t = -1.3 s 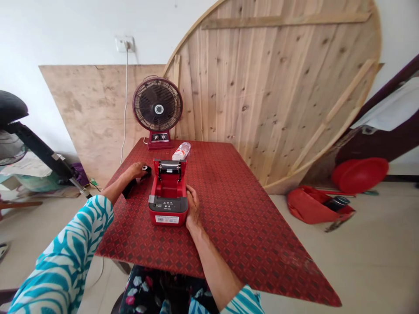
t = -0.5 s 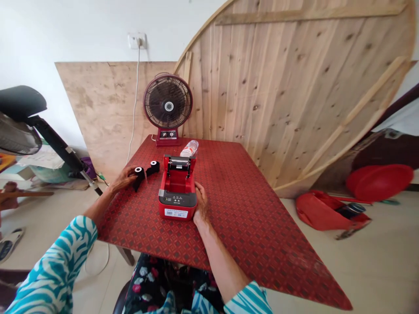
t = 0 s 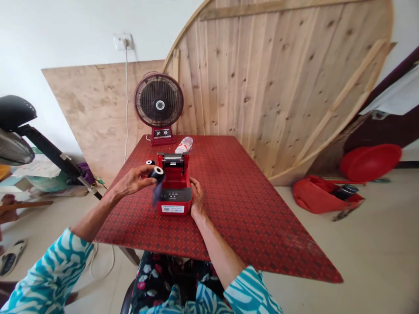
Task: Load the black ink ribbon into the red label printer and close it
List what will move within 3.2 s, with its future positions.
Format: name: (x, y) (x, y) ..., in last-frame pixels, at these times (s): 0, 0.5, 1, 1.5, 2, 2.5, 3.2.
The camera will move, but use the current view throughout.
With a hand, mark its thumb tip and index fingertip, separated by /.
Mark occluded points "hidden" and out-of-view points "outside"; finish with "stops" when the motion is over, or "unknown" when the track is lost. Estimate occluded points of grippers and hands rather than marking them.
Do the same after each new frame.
black ink ribbon roll: (157, 175) (174, 183) (175, 187) (177, 190) (174, 185) (173, 190) (173, 191)
left hand: (150, 178)/(152, 170) (172, 185)/(177, 183) (173, 188)/(173, 184) (174, 192)/(174, 193) (174, 201)/(175, 203) (171, 203)/(174, 204) (162, 179)/(159, 170)
right hand: (192, 183)/(189, 178) (191, 183)/(187, 177) (192, 183)/(188, 178) (192, 184)/(189, 178) (194, 175)/(192, 171) (194, 169)/(190, 170) (190, 177)/(190, 171)

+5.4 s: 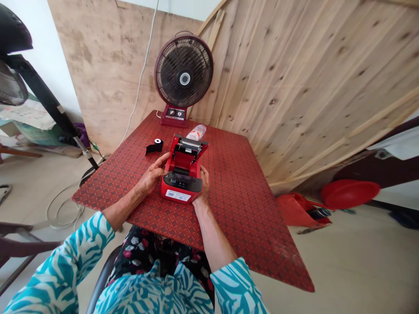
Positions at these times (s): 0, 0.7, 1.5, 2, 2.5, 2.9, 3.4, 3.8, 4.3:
black ink ribbon roll: (181, 174) (182, 174) (185, 168) (138, 159) (137, 164) (144, 161) stops
left hand: (167, 174)/(172, 155) (185, 172)/(187, 171) (180, 169)/(190, 166) (142, 161)/(143, 153) (142, 157)/(144, 149) (155, 151)/(151, 145) (159, 149)/(156, 139) (155, 147)/(157, 141) (155, 146)/(154, 139)

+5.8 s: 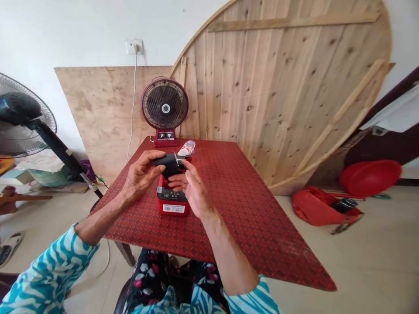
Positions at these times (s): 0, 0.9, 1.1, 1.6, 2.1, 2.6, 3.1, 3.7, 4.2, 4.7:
red label printer: (174, 195) (174, 195) (174, 195) (174, 195) (174, 195) (174, 195) (174, 195) (174, 195) (174, 195) (177, 187)
black ink ribbon roll: (168, 163) (170, 176) (169, 174) (169, 176) (171, 182) (176, 177) (177, 180) (174, 180) (175, 182) (176, 187)
left hand: (164, 168)/(164, 156) (166, 182)/(172, 170) (164, 178)/(168, 162) (169, 181)/(160, 171) (172, 185)/(170, 177) (176, 183)/(175, 178) (173, 187)/(175, 182) (172, 186)/(175, 177) (173, 181)/(173, 178) (175, 197)/(176, 197)
right hand: (187, 171)/(179, 163) (186, 168)/(179, 164) (185, 173)/(183, 162) (178, 182)/(181, 170) (176, 185)/(180, 170) (200, 179)/(200, 172) (195, 186)/(194, 180) (193, 189)/(191, 182) stops

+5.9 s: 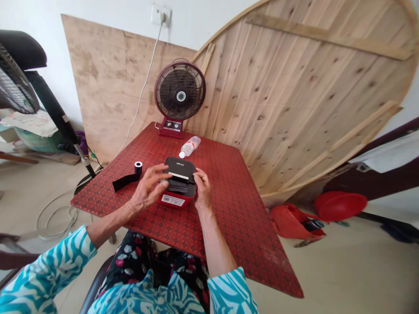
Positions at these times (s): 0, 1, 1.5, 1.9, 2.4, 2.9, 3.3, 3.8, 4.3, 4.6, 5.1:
red label printer: (179, 181) (179, 181) (179, 180) (180, 179) (181, 180) (181, 179) (182, 178) (184, 179) (189, 182) (188, 181) (186, 179)
black ink ribbon roll: (178, 186) (178, 186) (178, 186) (178, 186) (178, 186) (178, 186) (178, 186) (178, 186) (183, 174) (188, 175) (175, 153)
left hand: (166, 182)/(171, 175) (165, 169)/(167, 161) (162, 178)/(167, 161) (163, 178)/(168, 162) (163, 178)/(168, 161) (164, 179)/(170, 164) (164, 178)/(170, 163) (178, 171)/(181, 168) (175, 176)/(179, 176) (177, 176)/(185, 172) (164, 154)/(167, 147)

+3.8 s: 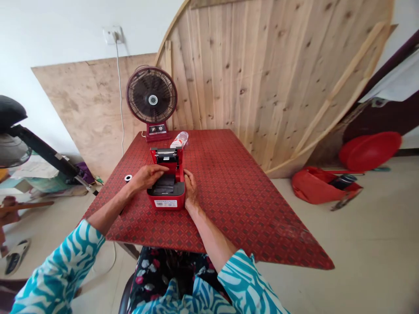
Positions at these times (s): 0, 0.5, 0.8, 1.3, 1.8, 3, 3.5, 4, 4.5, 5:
black ink ribbon roll: (128, 180) (128, 180) (128, 180) (128, 180) (128, 180) (128, 183) (145, 174) (165, 176) (165, 174) (165, 180)
black ink ribbon roll: (165, 180) (168, 177) (172, 176) (151, 160) (147, 165) stops
left hand: (165, 175)/(168, 172) (167, 181)/(171, 179) (167, 180)/(174, 174) (147, 164)/(149, 156) (146, 167)/(148, 162) (129, 186)/(125, 178) (144, 167)/(154, 164) (168, 179)/(172, 171) (165, 176)/(170, 171) (169, 176)/(173, 174)

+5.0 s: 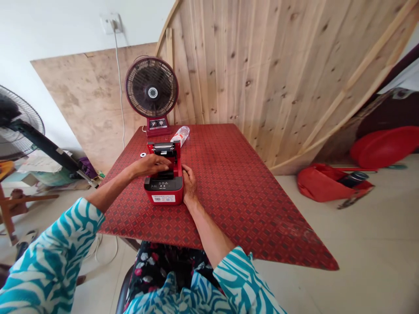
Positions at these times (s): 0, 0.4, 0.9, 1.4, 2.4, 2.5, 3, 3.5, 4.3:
black ink ribbon roll: (163, 174) (165, 176) (166, 176) (165, 176) (164, 178) (163, 177) (163, 177) (164, 184) (164, 184)
left hand: (167, 171)/(172, 169) (166, 176)/(169, 177) (166, 183)/(169, 183) (165, 191)/(169, 191) (143, 178)/(144, 174) (146, 177)/(146, 173) (143, 149)/(148, 147) (151, 169)/(150, 160) unknown
right hand: (183, 171)/(180, 166) (184, 171)/(180, 166) (184, 171)/(181, 166) (184, 171)/(181, 166) (172, 198)/(163, 190) (172, 199)/(163, 190) (171, 199)/(162, 190) (187, 177)/(184, 168) (180, 171)/(182, 161)

